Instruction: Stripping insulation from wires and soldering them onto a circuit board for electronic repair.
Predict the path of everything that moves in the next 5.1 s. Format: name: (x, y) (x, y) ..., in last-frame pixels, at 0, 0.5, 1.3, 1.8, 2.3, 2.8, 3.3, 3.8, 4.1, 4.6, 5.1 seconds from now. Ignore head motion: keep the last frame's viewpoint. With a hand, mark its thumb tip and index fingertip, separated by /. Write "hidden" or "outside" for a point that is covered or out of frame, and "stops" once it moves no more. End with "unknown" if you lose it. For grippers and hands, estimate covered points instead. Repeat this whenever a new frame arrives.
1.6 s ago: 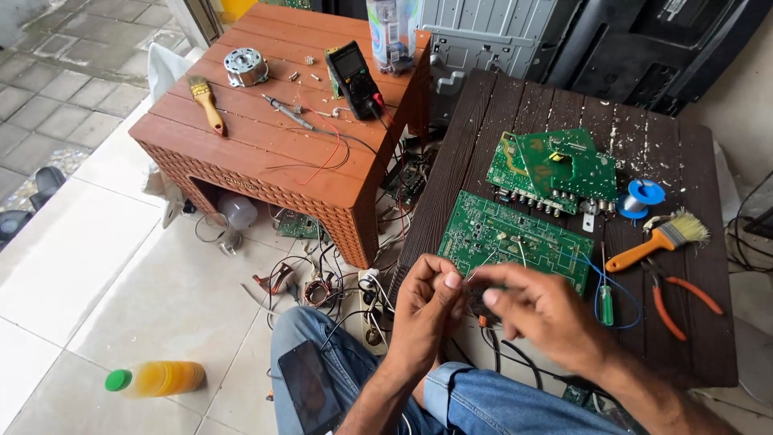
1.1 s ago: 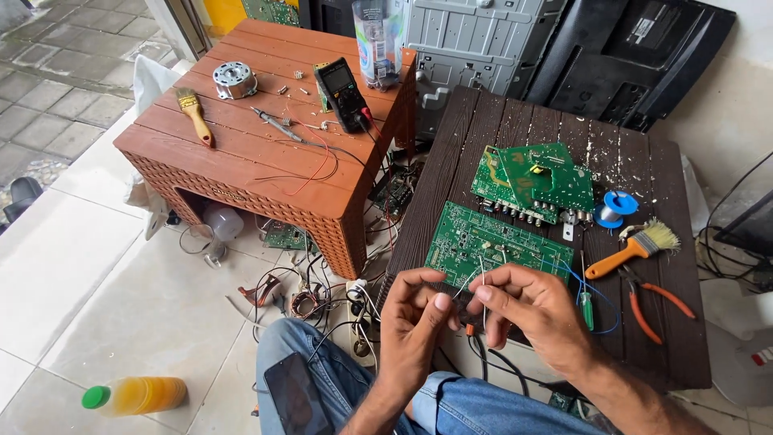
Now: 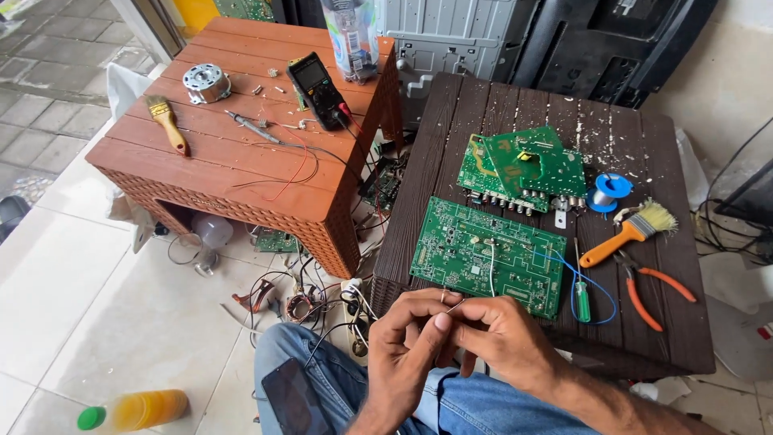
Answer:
white wire: (490, 288) (482, 308) (476, 310) (470, 305) (471, 289) stops
left hand: (444, 316)/(452, 315) (455, 322)/(461, 330) (450, 319)/(453, 330) (456, 299)/(455, 294) (450, 228)/(448, 230) (452, 224)/(450, 228) (455, 227)/(447, 230) stops
right hand: (436, 325)/(434, 347) (472, 317)/(460, 287) (469, 312)/(466, 301) (472, 291)/(472, 295) (543, 237)/(536, 224) (508, 253)/(502, 242) (626, 205)/(617, 191) (667, 257)/(660, 236) (643, 274)/(633, 256) (481, 379)/(471, 370) (472, 334)/(485, 341)

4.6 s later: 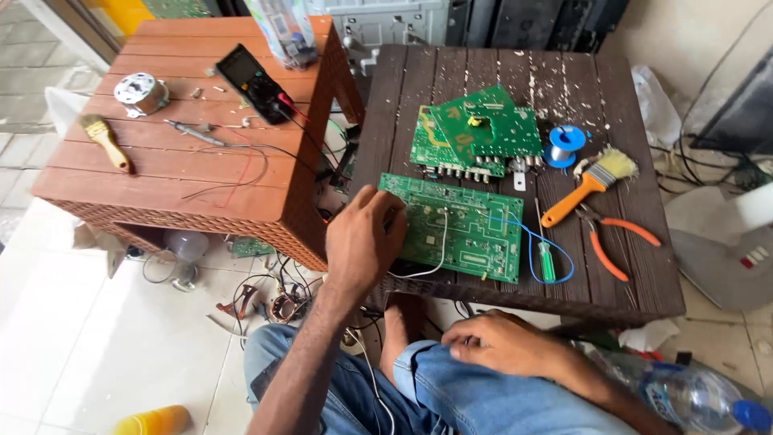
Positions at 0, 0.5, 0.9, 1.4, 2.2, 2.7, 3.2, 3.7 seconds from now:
orange soldering iron: hidden hidden hidden hidden (518, 357) (593, 373) outside (687, 176)
right hand: (449, 354)/(442, 346) (452, 307)/(466, 312) (447, 303)/(455, 301) (456, 304)/(464, 297) (561, 376)/(538, 361) (646, 426)/(636, 402) outside (709, 215)/(692, 231)

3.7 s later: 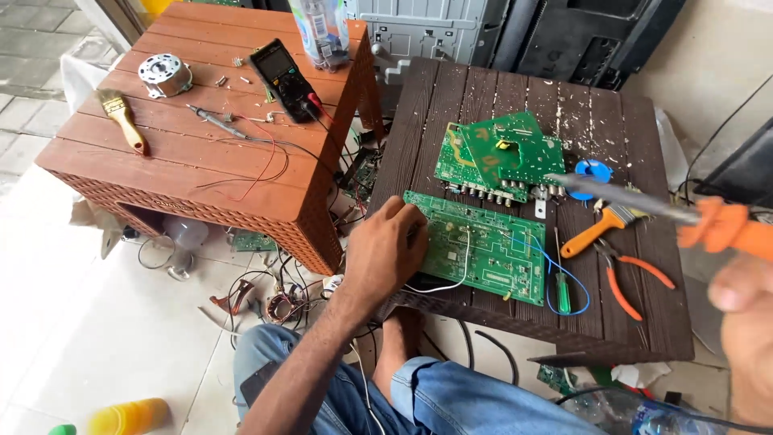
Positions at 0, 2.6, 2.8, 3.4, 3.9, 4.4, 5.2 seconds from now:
orange soldering iron: (719, 226) hidden (508, 205) (527, 210) stops

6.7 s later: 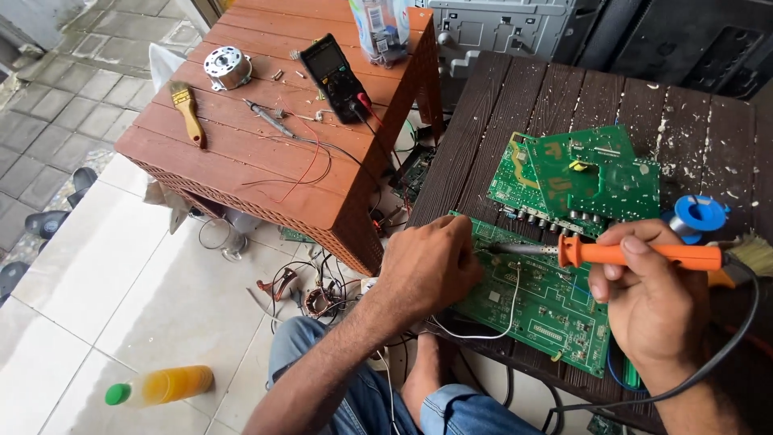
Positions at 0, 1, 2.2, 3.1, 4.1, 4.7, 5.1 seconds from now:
white wire: (481, 338) (475, 339) (454, 343) stops
orange soldering iron: (594, 254) (595, 254) (533, 374) outside (673, 264) (613, 230) (607, 232)
thin strand of solder wire: hidden hidden hidden outside (390, 257) (414, 231) (421, 230)
left hand: (462, 255)/(455, 256) (466, 258)/(457, 256) (318, 409)/(304, 380) outside (455, 261)/(458, 250) (473, 233)/(460, 241) (475, 230)/(464, 236)
right hand: (628, 244)/(611, 247) (627, 244)/(609, 252) outside/(486, 398) outside outside/(692, 252) (715, 199)/(622, 222) (708, 201)/(614, 224)

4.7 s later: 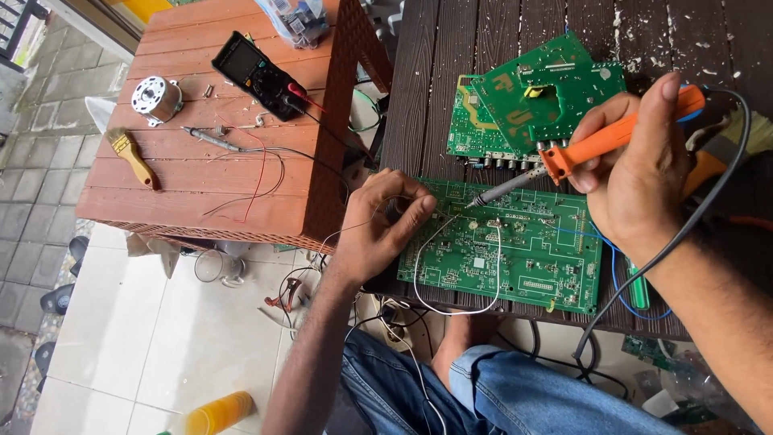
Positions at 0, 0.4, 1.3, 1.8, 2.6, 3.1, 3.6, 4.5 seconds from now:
orange soldering iron: (577, 152) (570, 156) (563, 161) (560, 163) (560, 162) (560, 163) (562, 164) (587, 148)
left hand: (433, 198)/(423, 210) (435, 194)/(427, 203) (437, 196)/(429, 203) (436, 199)/(429, 203) (439, 198)/(432, 202) (440, 201)/(430, 205) (441, 201)/(433, 206) (293, 371)/(324, 340)
right hand: (675, 85)/(587, 140) (665, 90)/(578, 145) (648, 96)/(570, 148) (642, 97)/(567, 148) (641, 96)/(570, 148) (640, 98)/(567, 151) (641, 97)/(571, 150) (691, 101)/(602, 131)

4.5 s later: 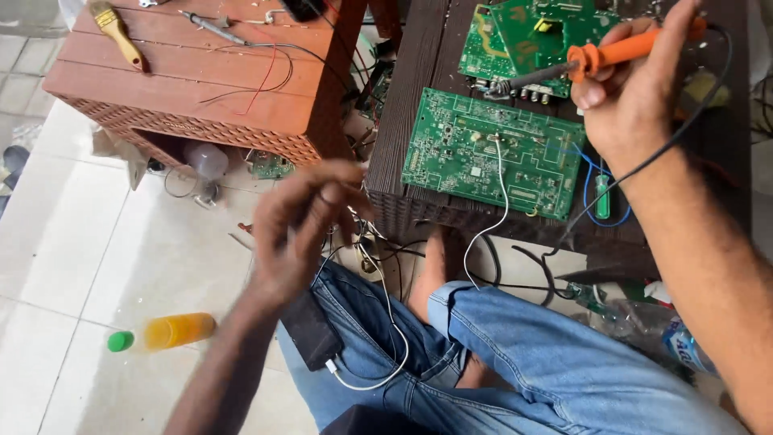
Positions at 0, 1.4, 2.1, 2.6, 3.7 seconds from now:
white wire: (498, 224) (425, 190) (425, 162) (420, 146) (441, 148)
orange soldering iron: (598, 58) (601, 63) (567, 51) (555, 22) (531, 66)
thin strand of solder wire: hidden hidden (421, 166) (393, 162) (427, 130)
left hand: (336, 190)/(360, 177) (413, 152)/(410, 157) (411, 146)/(406, 143) (411, 132)/(410, 139) (447, 110)/(441, 108)
right hand: (692, 11)/(612, 46) outside/(618, 54) outside/(580, 45) (616, 2)/(566, 13) (529, 99)/(527, 66)

